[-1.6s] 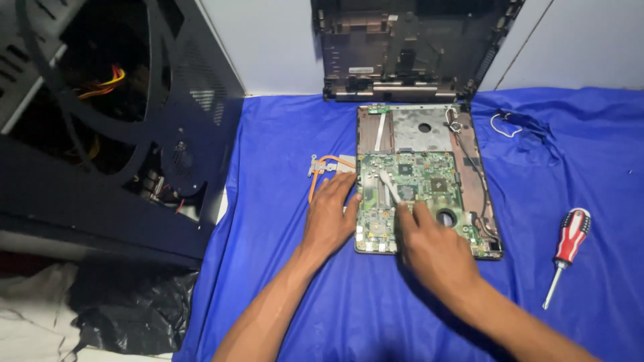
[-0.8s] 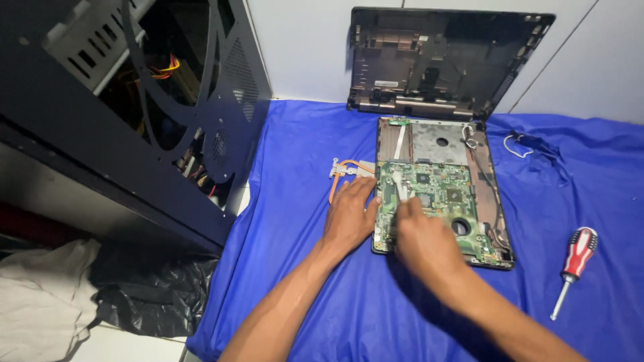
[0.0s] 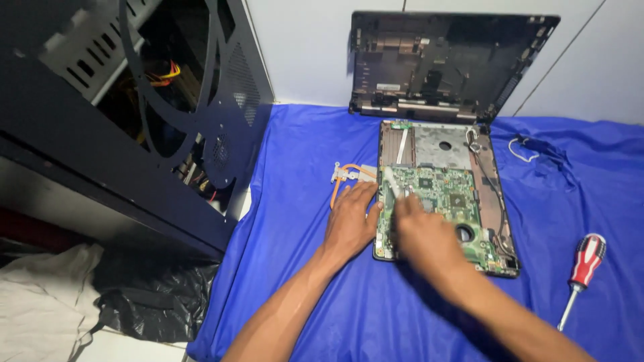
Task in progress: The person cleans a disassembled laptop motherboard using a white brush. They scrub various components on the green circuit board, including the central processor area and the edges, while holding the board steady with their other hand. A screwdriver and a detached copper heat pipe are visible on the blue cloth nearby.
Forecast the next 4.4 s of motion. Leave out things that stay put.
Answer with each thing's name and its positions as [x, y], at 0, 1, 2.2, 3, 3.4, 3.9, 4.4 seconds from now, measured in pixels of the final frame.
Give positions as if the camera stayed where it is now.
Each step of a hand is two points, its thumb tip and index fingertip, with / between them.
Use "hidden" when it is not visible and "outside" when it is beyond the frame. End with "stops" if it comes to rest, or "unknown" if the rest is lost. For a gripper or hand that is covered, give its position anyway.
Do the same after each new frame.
white toothbrush: [396, 190] [445, 168] [480, 192] [493, 191] [478, 189] [487, 197] [460, 190]
right hand: [409, 224]/[402, 206] [479, 179]/[455, 165] [514, 205]/[493, 190] [524, 200]/[512, 188] [506, 201]/[493, 191] [516, 204]/[504, 196] [483, 202]/[474, 198]

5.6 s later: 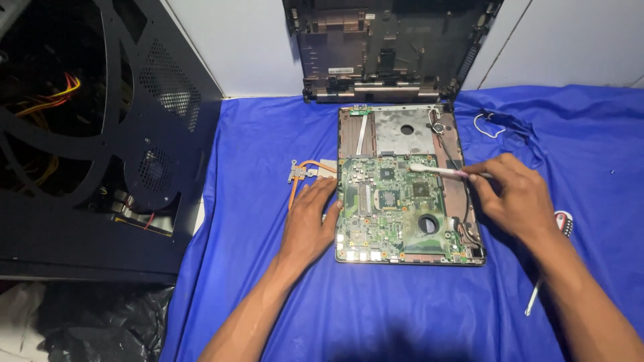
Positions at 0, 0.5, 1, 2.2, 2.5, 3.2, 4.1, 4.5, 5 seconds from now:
white toothbrush: [448, 172] [428, 190] [431, 198] [417, 220] [417, 223] [404, 225] [392, 232] [414, 203] [368, 194]
left hand: [339, 203]/[337, 180] [339, 203]/[336, 180] [339, 202]/[336, 180] [338, 202]/[336, 179] [338, 202]/[337, 180] [341, 202]/[338, 180] [341, 203]/[338, 182] [342, 203]/[339, 181] [392, 211]/[398, 210]
right hand: [475, 179]/[466, 169] [454, 195]/[445, 188] [458, 201]/[448, 193] [431, 210]/[443, 213] [431, 213]/[446, 216] [421, 217]/[437, 216] [407, 225]/[424, 222] [433, 197]/[449, 199] [396, 241]/[392, 229]

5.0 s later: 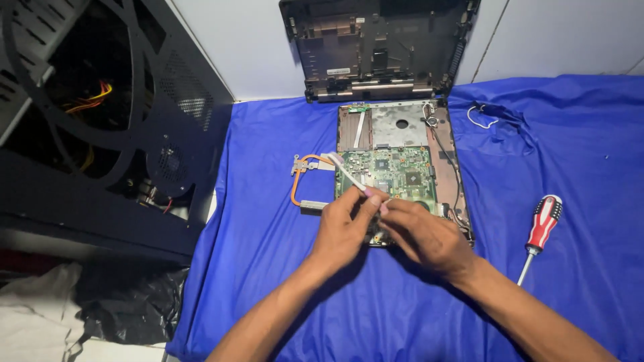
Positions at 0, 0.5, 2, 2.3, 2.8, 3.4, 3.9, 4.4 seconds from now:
white toothbrush: [355, 182] [319, 225] [330, 169] [323, 173] [331, 160] [362, 166] [388, 160] [397, 164]
left hand: [377, 198]/[384, 198] [307, 234]/[304, 225] [320, 177]/[316, 173] [314, 179]/[310, 174] [322, 166]/[317, 163] [351, 172]/[347, 168] [376, 168]/[372, 165] [387, 171]/[383, 168]
right hand: [382, 225]/[376, 213] [419, 186]/[430, 142] [420, 185]/[441, 130] stops

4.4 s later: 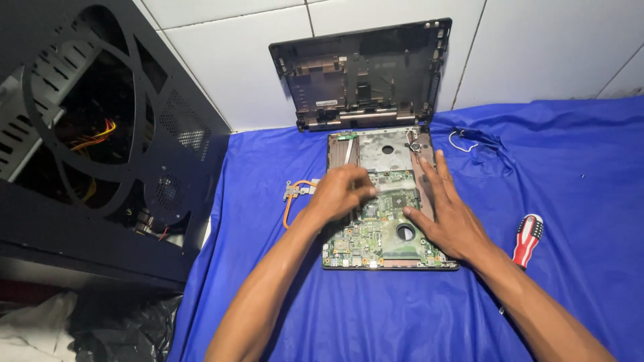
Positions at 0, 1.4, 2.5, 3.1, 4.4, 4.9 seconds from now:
white toothbrush: [383, 188] [325, 187] [312, 193] [320, 196] [354, 194] [378, 186]
left hand: [375, 195]/[371, 192] [313, 192]/[309, 189] [303, 201]/[300, 196] [311, 203]/[308, 197] [344, 200]/[341, 193] [369, 193]/[364, 189]

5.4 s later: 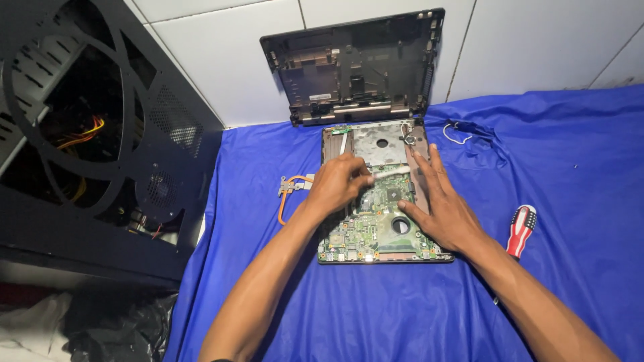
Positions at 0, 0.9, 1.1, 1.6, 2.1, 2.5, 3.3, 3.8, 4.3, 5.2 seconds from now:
white toothbrush: [381, 175] [323, 187] [317, 189] [311, 221] [290, 226] [304, 225] [318, 227] [347, 231] [338, 215] [382, 230]
left hand: [371, 182]/[365, 179] [312, 191]/[307, 186] [305, 194]/[302, 190] [298, 226]/[296, 221] [277, 232]/[277, 227] [292, 229]/[289, 224] [303, 232]/[301, 227] [334, 235]/[329, 230] [321, 221]/[326, 213] [324, 206]/[324, 198]
right hand: [398, 202]/[414, 152] [399, 203]/[415, 153] [398, 203]/[414, 153] [398, 203]/[414, 153] [398, 202]/[414, 153] [398, 202]/[413, 152] [398, 203]/[414, 153] [398, 202]/[413, 154] [399, 201]/[414, 153] [393, 221]/[418, 222]

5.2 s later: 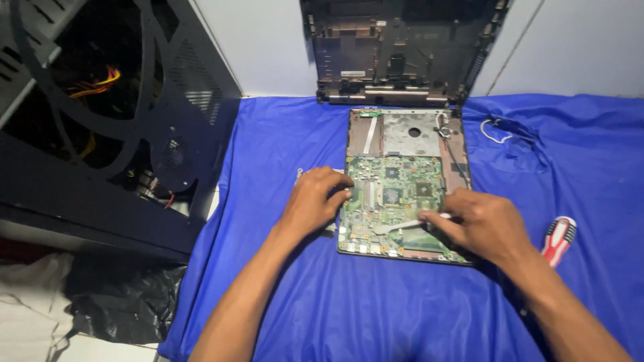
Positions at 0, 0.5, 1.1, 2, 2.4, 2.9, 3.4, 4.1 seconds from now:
white toothbrush: [410, 224] [401, 230] [365, 241] [450, 175] [458, 181] [454, 176] [446, 170] [435, 201]
copper heat pipe with heatsink: [302, 176] [302, 176] [302, 176] [302, 176] [302, 176] [302, 176] [273, 178] [355, 197]
left hand: [350, 192]/[350, 184] [346, 192]/[349, 186] [348, 196]/[350, 186] [400, 262]/[396, 204] [397, 259]/[393, 200] [349, 220]/[344, 194] [324, 198]/[307, 192] [405, 252]/[406, 223]
right hand: [423, 216]/[449, 221] [413, 222]/[449, 230] [377, 237]/[406, 245] [470, 188]/[475, 179] [477, 187]/[493, 185] [474, 181]/[487, 182] [474, 179]/[476, 177] [422, 215]/[433, 236]

